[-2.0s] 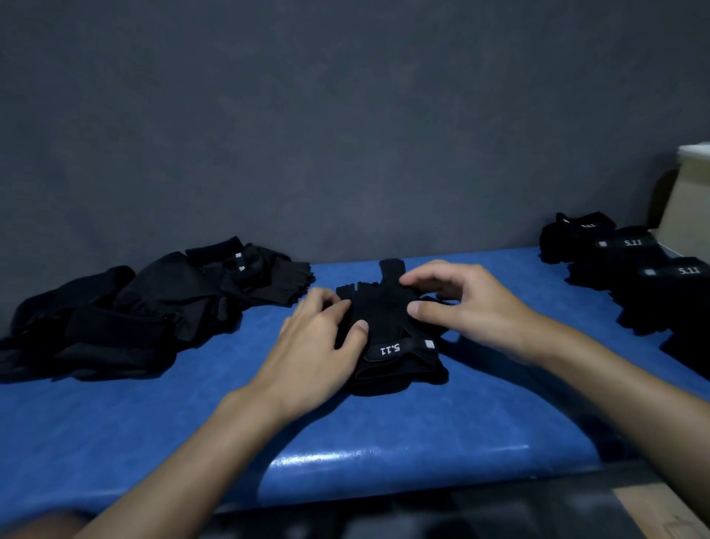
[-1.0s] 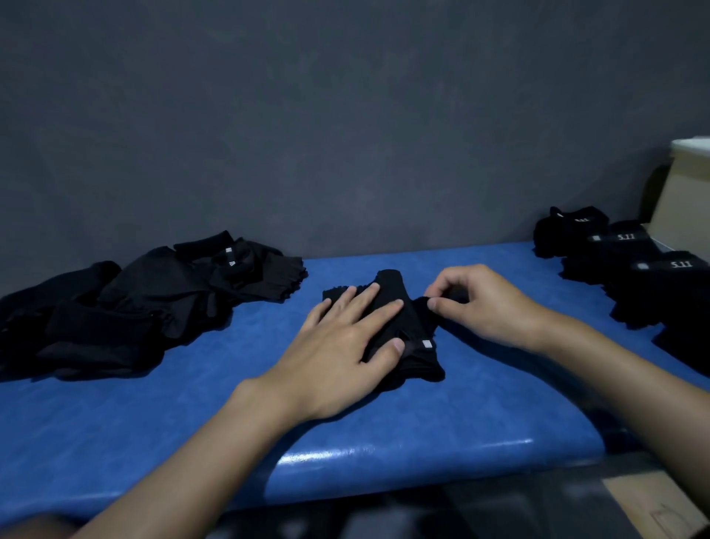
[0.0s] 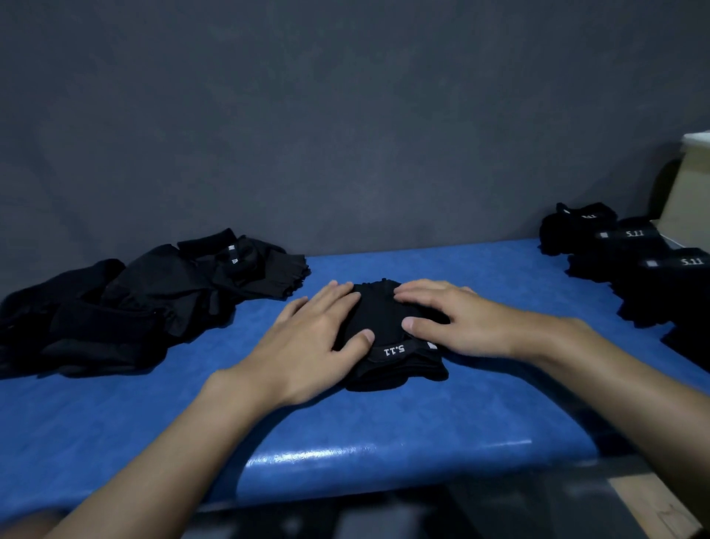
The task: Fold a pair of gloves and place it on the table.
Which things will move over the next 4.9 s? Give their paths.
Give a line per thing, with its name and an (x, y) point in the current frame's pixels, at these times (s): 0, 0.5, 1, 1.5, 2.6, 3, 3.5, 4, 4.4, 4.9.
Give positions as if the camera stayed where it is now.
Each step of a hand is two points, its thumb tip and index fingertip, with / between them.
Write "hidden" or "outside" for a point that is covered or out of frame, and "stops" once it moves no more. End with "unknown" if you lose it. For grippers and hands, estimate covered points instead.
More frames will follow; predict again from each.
pair of black fingerless gloves: (387, 329) (387, 327) (382, 329) (382, 329) (379, 310) (379, 308) (404, 302) (477, 252) (496, 237) (487, 234)
left hand: (370, 331)/(361, 288) (365, 340)/(357, 288) (367, 374)/(379, 334) (365, 395)/(381, 332) (343, 280)/(337, 283) (361, 315)/(350, 296) (389, 322)/(372, 292) (469, 268)/(451, 245) (485, 249)/(467, 230) (476, 246)/(458, 226)
right hand: (400, 321)/(389, 294) (409, 322)/(388, 282) (435, 382)/(410, 341) (424, 345)/(410, 338) (401, 279)/(417, 296) (395, 276)/(407, 266) (429, 322)/(415, 276) (497, 273)/(490, 236) (496, 272)/(503, 242) (489, 272)/(493, 240)

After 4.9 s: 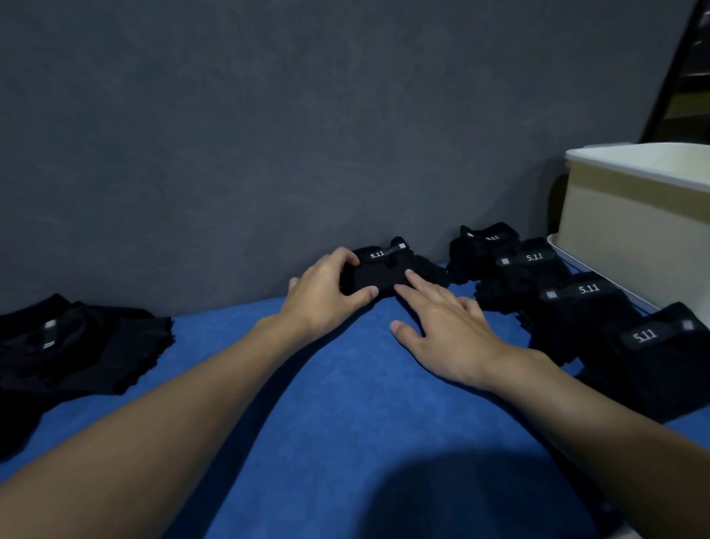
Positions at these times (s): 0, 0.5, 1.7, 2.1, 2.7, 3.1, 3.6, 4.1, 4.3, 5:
black fingerless glove: (69, 333) (69, 333) (50, 348) (57, 324) (104, 398) (137, 433) (152, 409) (185, 428) (170, 443) (140, 470)
left hand: (377, 285)/(358, 263) (336, 291)/(319, 270) (24, 349)/(36, 331) (25, 317)/(8, 280) (57, 298)/(49, 317) (119, 337)/(123, 306) (117, 353)/(116, 300) (169, 405)/(160, 378) (171, 415)/(200, 389) (176, 404)/(199, 368)
right hand: (390, 318)/(395, 277) (354, 320)/(355, 275) (54, 350)/(51, 333) (93, 273)/(62, 274) (187, 334)/(179, 327) (183, 347)/(172, 352) (234, 327)/(250, 288) (257, 351)/(268, 316) (233, 372)/(237, 366) (222, 403)/(230, 359)

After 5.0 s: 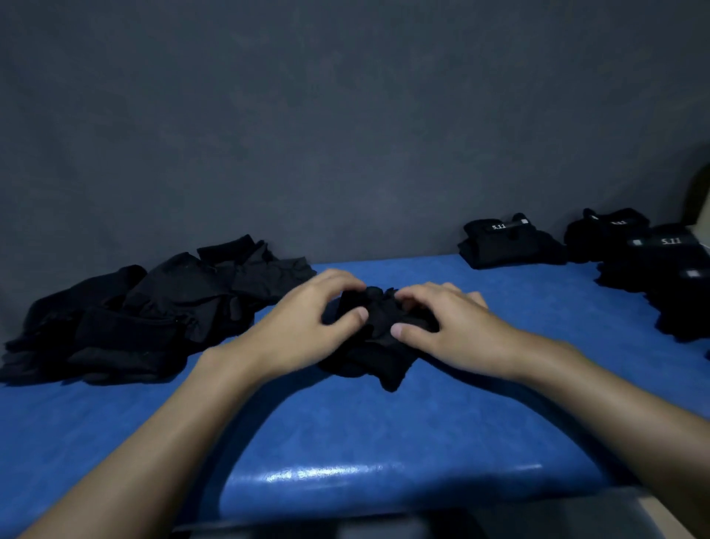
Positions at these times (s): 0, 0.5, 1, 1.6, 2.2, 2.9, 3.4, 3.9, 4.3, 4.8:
black fingerless glove: (378, 335) (387, 327) (387, 319) (386, 319) (396, 352) stops
black fingerless glove: (272, 279) (272, 279) (272, 279) (275, 273) (318, 235) (344, 254) (379, 262) (391, 298) (395, 300) (397, 297)
left hand: (365, 312)/(369, 294) (385, 337)/(372, 297) (382, 329)/(368, 293) (325, 318)/(308, 301) (309, 249)/(308, 203) (304, 245)/(319, 193) (351, 261)/(347, 207) (371, 299)/(371, 278) (411, 341)/(411, 302) (409, 350)/(408, 302)
right hand: (389, 320)/(388, 292) (401, 312)/(397, 286) (402, 326)/(395, 294) (404, 319)/(393, 298) (385, 289)/(369, 267) (393, 264)/(370, 234) (411, 265)/(402, 231) (415, 279)/(411, 258) (434, 303)/(437, 297) (431, 292)/(434, 299)

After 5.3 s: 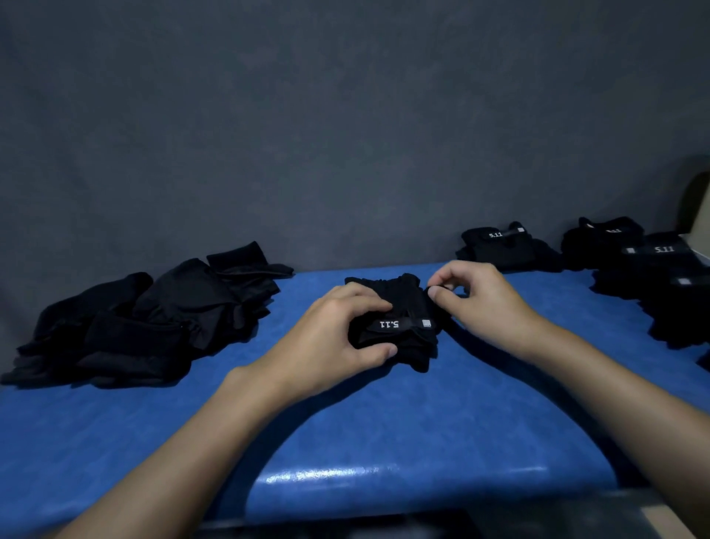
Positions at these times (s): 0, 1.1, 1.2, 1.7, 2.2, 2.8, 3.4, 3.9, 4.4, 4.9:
black fingerless glove: (407, 351) (407, 351) (407, 351) (407, 351) (407, 351) (407, 351) (382, 355) (385, 354) (391, 335) (388, 321)
black fingerless glove: (397, 308) (391, 312) (391, 312) (389, 314) (389, 317) (386, 317) (382, 315) (385, 311) (389, 314) (386, 305)
left hand: (392, 348)/(391, 306) (368, 309)/(361, 294) (368, 312)/(362, 292) (370, 312)/(380, 291) (370, 325)/(377, 291) (374, 330)/(363, 291) (338, 315)/(366, 293) (353, 364)/(378, 318) (355, 313)/(361, 325) (358, 293)/(350, 309)
right hand: (430, 290)/(427, 295) (410, 312)/(408, 293) (409, 314)/(408, 300) (402, 312)/(399, 292) (400, 328)/(401, 290) (407, 320)/(397, 295) (407, 356)/(396, 315) (416, 342)/(409, 333) (417, 299)/(406, 300) (409, 286)/(414, 294)

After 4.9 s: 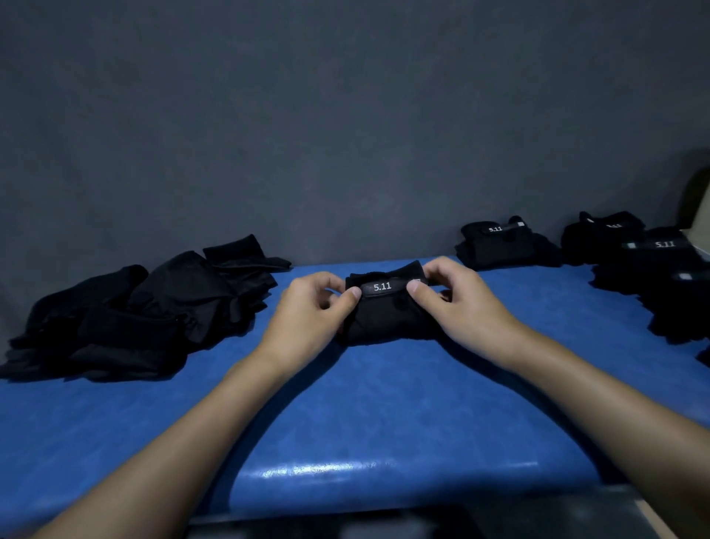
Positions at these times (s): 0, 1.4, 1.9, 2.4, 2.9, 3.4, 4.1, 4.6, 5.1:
black fingerless glove: (387, 316) (477, 308) (531, 287) (534, 278) stops
black fingerless glove: (385, 299) (475, 294) (528, 274) (531, 266) stops
black fingerless glove: (185, 289) (185, 289) (185, 289) (185, 289) (185, 289) (185, 289) (222, 295) (266, 270) (346, 332)
left hand: (357, 287)/(348, 303) (468, 329)/(454, 291) (515, 305)/(504, 276) (518, 295)/(507, 265) (500, 293)/(492, 260) (303, 275)/(301, 260) (172, 274)/(170, 258) (204, 238)/(203, 222) (316, 296)/(317, 285)
right hand: (409, 280)/(413, 288) (494, 325)/(486, 267) (554, 322)/(550, 285) (550, 320)/(551, 280) (529, 308)/(526, 269) (367, 311)/(360, 285) (212, 288)/(214, 281) (271, 238)/(263, 243) (361, 281)/(356, 291)

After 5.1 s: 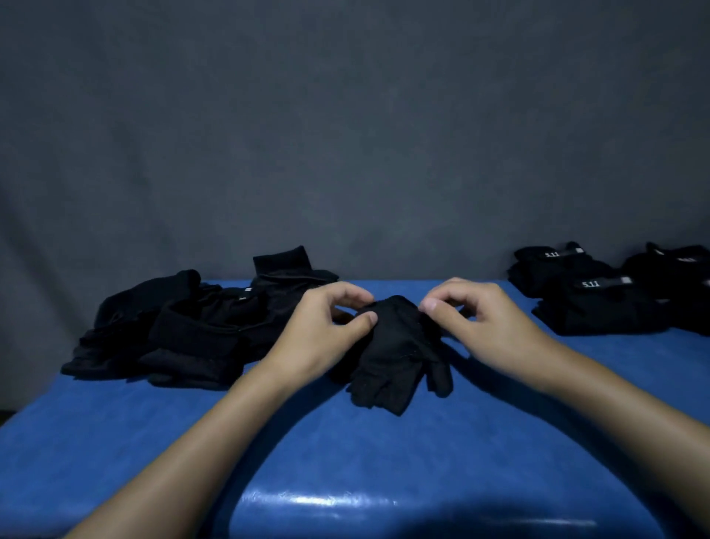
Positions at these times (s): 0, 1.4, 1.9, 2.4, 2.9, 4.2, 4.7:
black fingerless glove: (394, 351) (441, 357) (442, 357) (442, 348) (453, 357) (443, 359) (440, 358)
left hand: (373, 315)/(374, 303) (404, 324)/(408, 330) (411, 337)/(414, 333) (424, 347)/(415, 343) (437, 347)/(426, 337) (462, 391)/(432, 342) (450, 391)/(428, 329)
right hand: (424, 302)/(419, 313) (441, 306)/(455, 314) (470, 358)/(467, 336) (488, 401)/(489, 403) (482, 335)/(468, 310) (470, 381)/(456, 326) (474, 395)/(446, 326)

